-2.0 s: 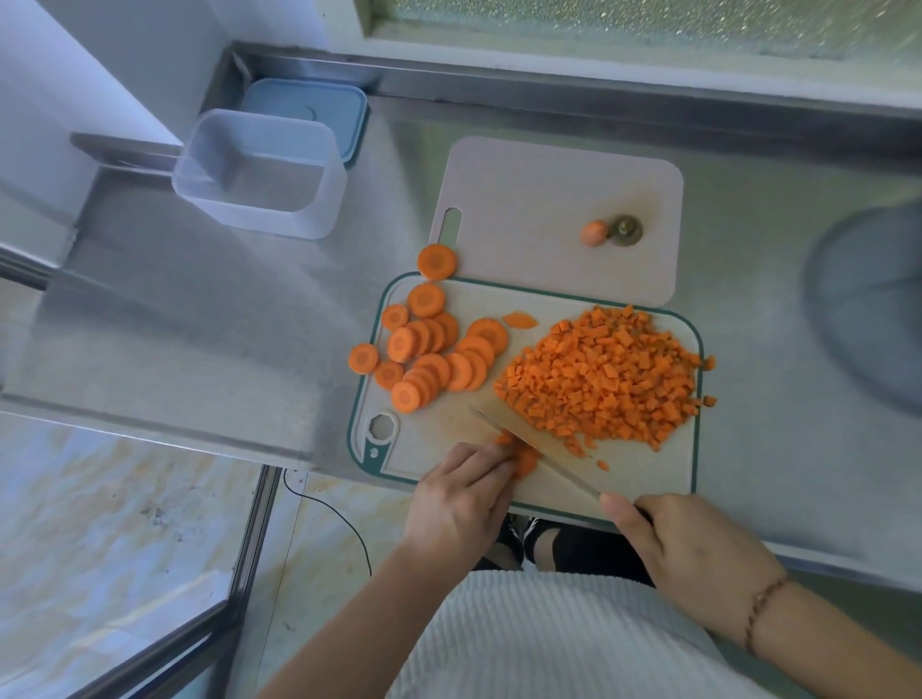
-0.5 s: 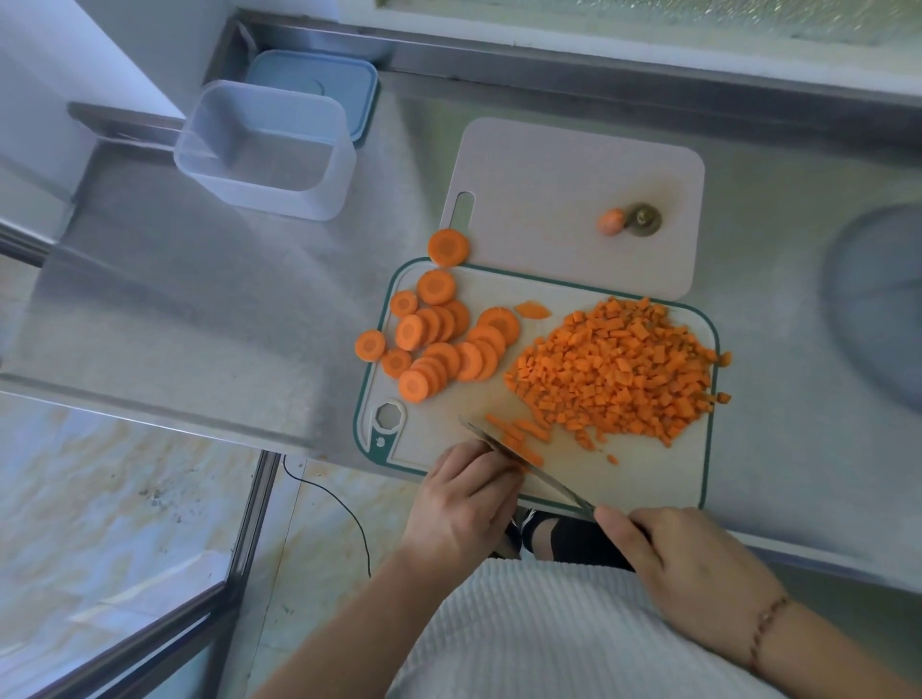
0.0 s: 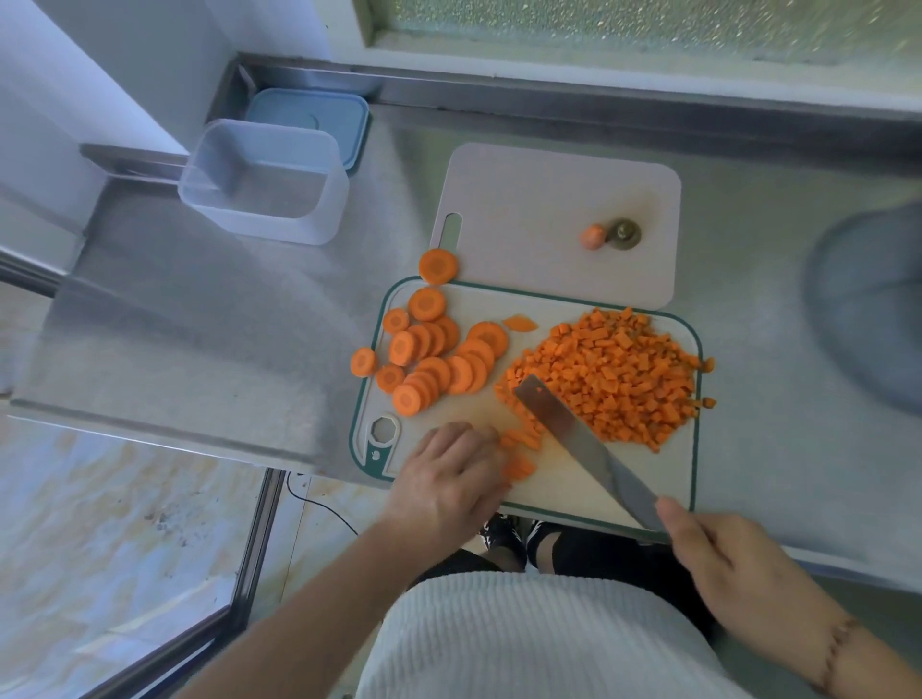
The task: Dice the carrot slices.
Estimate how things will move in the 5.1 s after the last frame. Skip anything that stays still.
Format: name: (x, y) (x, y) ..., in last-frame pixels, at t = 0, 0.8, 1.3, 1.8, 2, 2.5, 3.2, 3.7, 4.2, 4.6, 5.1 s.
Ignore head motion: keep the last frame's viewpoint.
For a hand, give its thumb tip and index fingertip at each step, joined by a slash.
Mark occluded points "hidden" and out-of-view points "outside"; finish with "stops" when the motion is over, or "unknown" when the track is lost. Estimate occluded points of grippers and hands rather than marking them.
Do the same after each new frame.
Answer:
kitchen cleaver with black handle: (605, 467) (634, 479) (587, 477) (581, 474) (552, 455) (564, 465) (556, 460) (575, 472) (540, 436) (547, 464) (538, 470)
carrot slice: (517, 453) (536, 452) (530, 454) (539, 453) (535, 451) (542, 451) (541, 454) (539, 455) (532, 451) (537, 454) (539, 458)
left hand: (506, 476)/(502, 453) (525, 466)/(532, 435) (530, 469)/(520, 442) (535, 470)/(531, 454) (537, 468)/(535, 453) (535, 464)/(532, 460) (529, 471)/(529, 464) (529, 470)/(527, 469) (527, 474)/(523, 472) stops
right hand: (660, 498)/(705, 566) (707, 535)/(734, 591) (649, 515)/(683, 579) (642, 514)/(669, 564) (606, 489)/(639, 534) (615, 495)/(646, 544) (597, 501)/(631, 547) (628, 503)/(669, 562) (587, 467)/(630, 523) (592, 495)/(629, 549) (576, 500)/(610, 555)

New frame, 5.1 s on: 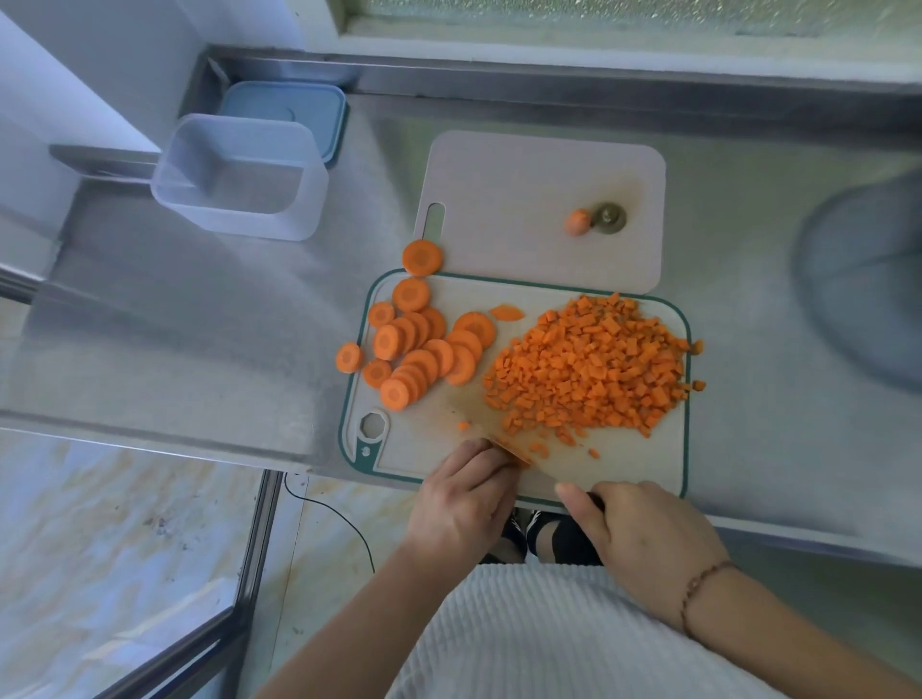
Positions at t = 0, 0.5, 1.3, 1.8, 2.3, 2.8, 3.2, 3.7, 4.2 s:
kitchen cleaver with black handle: (527, 460) (517, 457) (571, 426) (654, 387) (603, 411) (617, 415) (623, 407) (616, 395) (595, 445)
carrot slice: (527, 447) (524, 443) (549, 434) stops
carrot slice: (475, 327) (475, 327) (475, 327) (485, 322) (461, 432) stops
left hand: (513, 466)/(514, 463) (512, 473)/(514, 471) (455, 359)/(448, 333) (485, 312)/(486, 298) (452, 421)/(458, 398) (619, 371)/(564, 364) (607, 316)/(568, 326) (547, 319)/(537, 330) (487, 441)/(474, 397)
right hand: (565, 488)/(602, 541) (558, 484)/(600, 547) (631, 449)/(670, 499) (699, 432)/(707, 510) (692, 486)/(672, 450) (630, 431)/(681, 462) (642, 430)/(694, 462) (655, 434)/(699, 453) (657, 451)/(693, 516)

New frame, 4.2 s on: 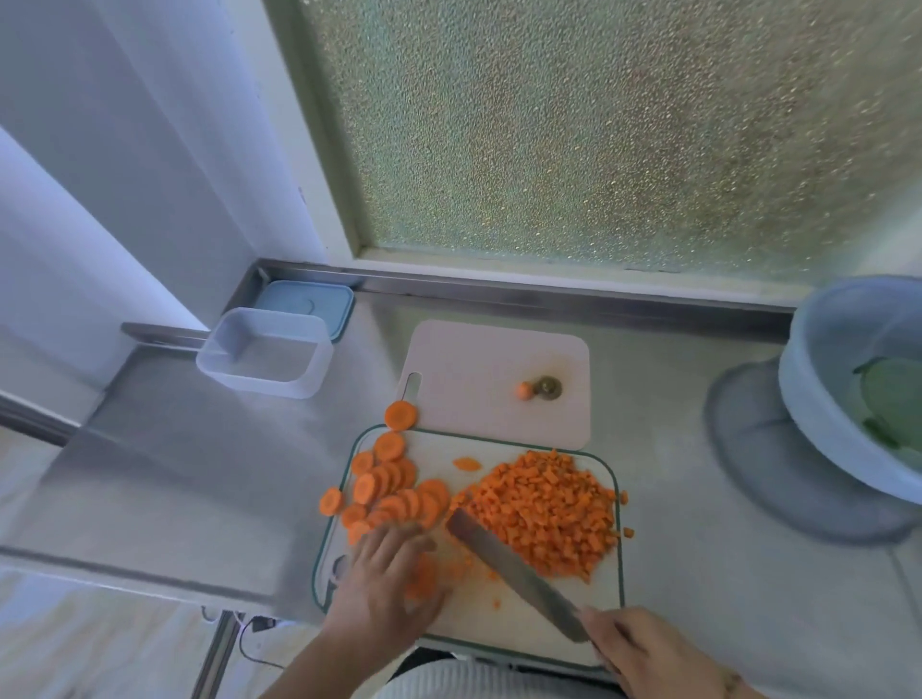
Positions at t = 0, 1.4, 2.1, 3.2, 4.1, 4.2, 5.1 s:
kitchen cleaver with black handle: (530, 587) (509, 584) (505, 590) (476, 592) (493, 614) (486, 614) (482, 613)
carrot slice: (422, 576) (432, 589) hidden (449, 569) (454, 573) stops
left hand: (444, 584)/(433, 541) (430, 603)/(433, 596) (467, 592)/(464, 583) (456, 595)/(461, 584) (447, 602)/(451, 594) (447, 605)/(454, 595) (446, 603)/(447, 601)
right hand: (578, 592)/(613, 657) (549, 596)/(606, 617) (552, 605)/(603, 652) (512, 617)/(556, 659) (537, 638)/(588, 693) (528, 640)/(574, 691) (519, 636)/(574, 691)

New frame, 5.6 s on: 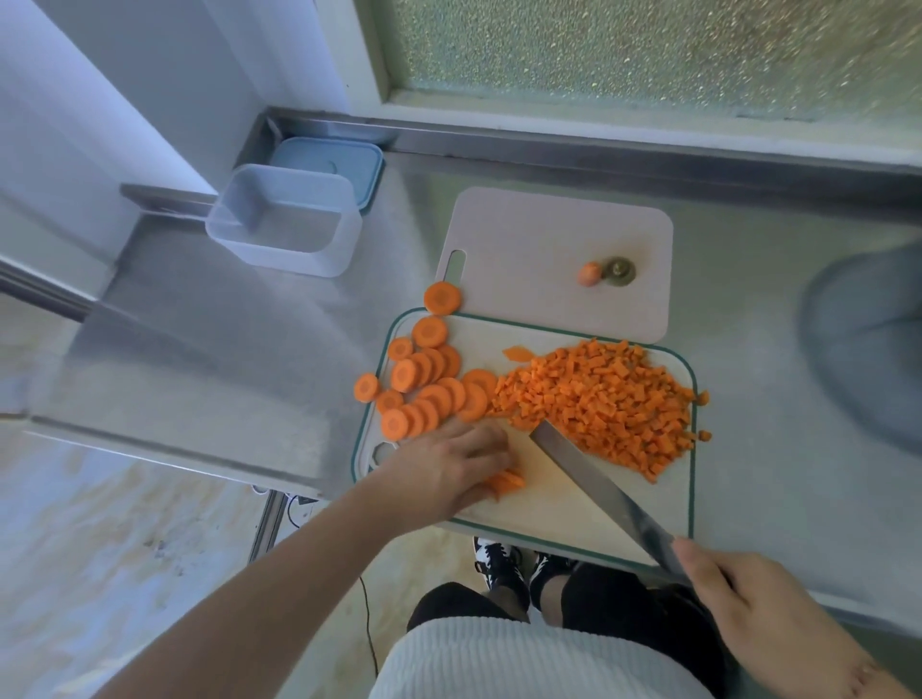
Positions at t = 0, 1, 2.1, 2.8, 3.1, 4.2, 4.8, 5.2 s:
kitchen cleaver with black handle: (617, 503) (592, 517) (577, 499) (574, 482) (571, 481) (558, 477) (567, 500) (545, 479)
carrot slice: (501, 478) (536, 481) (527, 481) (532, 476) (537, 472) (538, 463) (531, 483) (529, 479)
left hand: (494, 481)/(505, 451) (537, 492)/(536, 484) (512, 496)/(528, 485) (522, 474)/(524, 476) (536, 490)/(531, 485) (529, 485)/(528, 482) stops
right hand: (687, 534)/(695, 608) (662, 549)/(668, 603) (624, 529)/(655, 592) (625, 515)/(662, 576) (625, 512)/(661, 573) (600, 507)/(634, 554) (628, 537)/(669, 597) (592, 515)/(630, 567)

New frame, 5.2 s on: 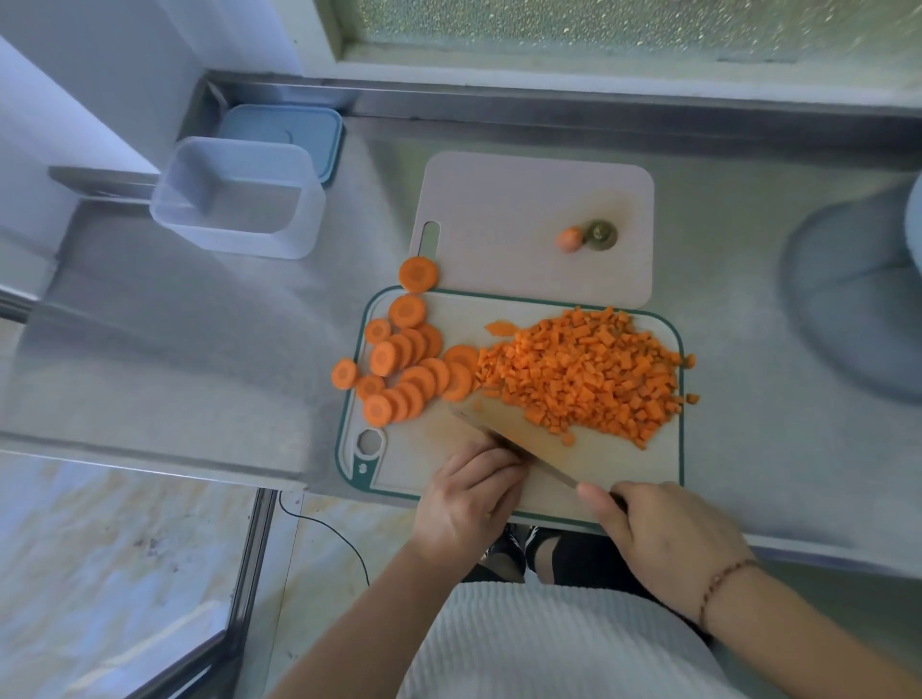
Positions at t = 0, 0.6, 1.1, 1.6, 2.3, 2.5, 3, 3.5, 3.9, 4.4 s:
kitchen cleaver with black handle: (536, 455) (544, 476) (545, 452) (551, 469) (599, 408) (597, 404) (565, 461) (550, 451) (560, 475) (550, 483)
carrot slice: (520, 454) (515, 448) (519, 452) (530, 426) hidden hidden hidden hidden hidden hidden
carrot slice: (462, 359) (462, 359) (462, 359) (462, 359) (458, 342) (453, 318) (508, 471) (517, 458) (515, 450) (510, 444)
left hand: (517, 466)/(518, 464) (509, 471)/(507, 470) (507, 471)/(510, 470) (415, 445)/(435, 436) (456, 333)/(463, 324) (451, 310)/(461, 293) (516, 476)/(506, 462) (516, 460)/(515, 450) (514, 462)/(510, 458) (498, 469)/(506, 466)
right hand: (586, 489)/(625, 535) (606, 504)/(645, 556) (592, 483)/(629, 538) (603, 483)/(650, 529) (657, 445)/(692, 501) (655, 441)/(688, 503) (629, 486)/(661, 536) (607, 479)/(635, 528) (625, 498)/(652, 549) (608, 513)/(638, 557)

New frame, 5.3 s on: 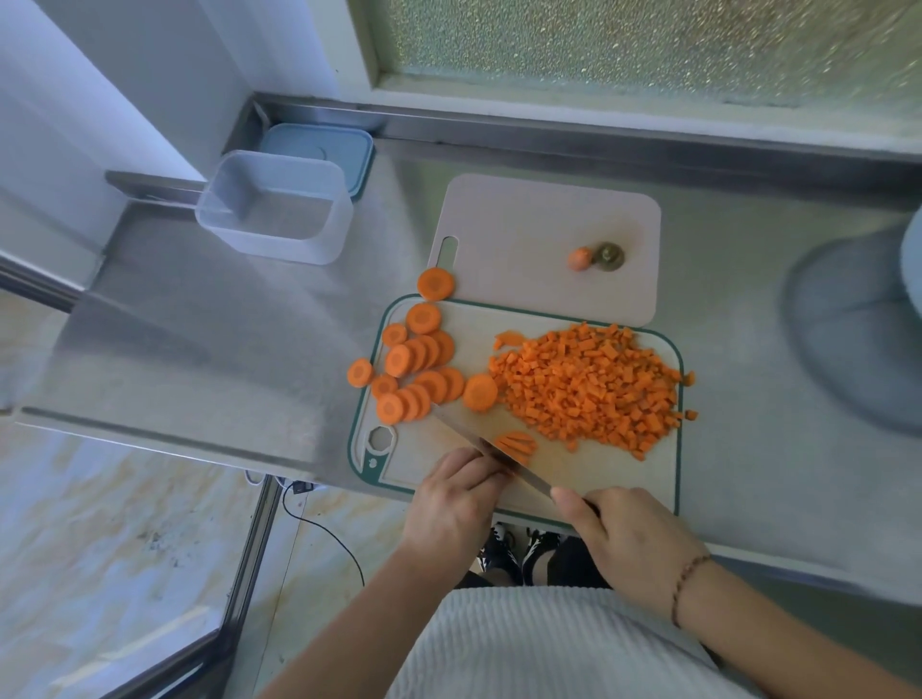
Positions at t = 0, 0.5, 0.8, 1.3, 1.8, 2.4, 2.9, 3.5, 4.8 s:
kitchen cleaver with black handle: (516, 467) (540, 464) (518, 452) (526, 472) (523, 469) (606, 477) (587, 470) (604, 472) (641, 483)
carrot slice: (514, 448) (508, 445) (510, 443) (511, 446) (512, 445) (526, 456) (527, 457) (533, 457) hidden
left hand: (490, 475)/(506, 477) (498, 469)/(513, 460) (503, 465)/(513, 462) (495, 468)/(501, 472) (497, 464)/(506, 467) (524, 467)/(522, 448) (537, 490)/(517, 448) (523, 510)/(524, 459) (559, 470)/(571, 458)
right hand: (556, 487)/(603, 545) (583, 486)/(629, 543) (558, 475)/(599, 530) (577, 502)/(618, 560) (563, 491)/(609, 549) (660, 505)/(694, 575) (648, 501)/(655, 557) (675, 499)/(670, 544) (692, 546)/(699, 610)

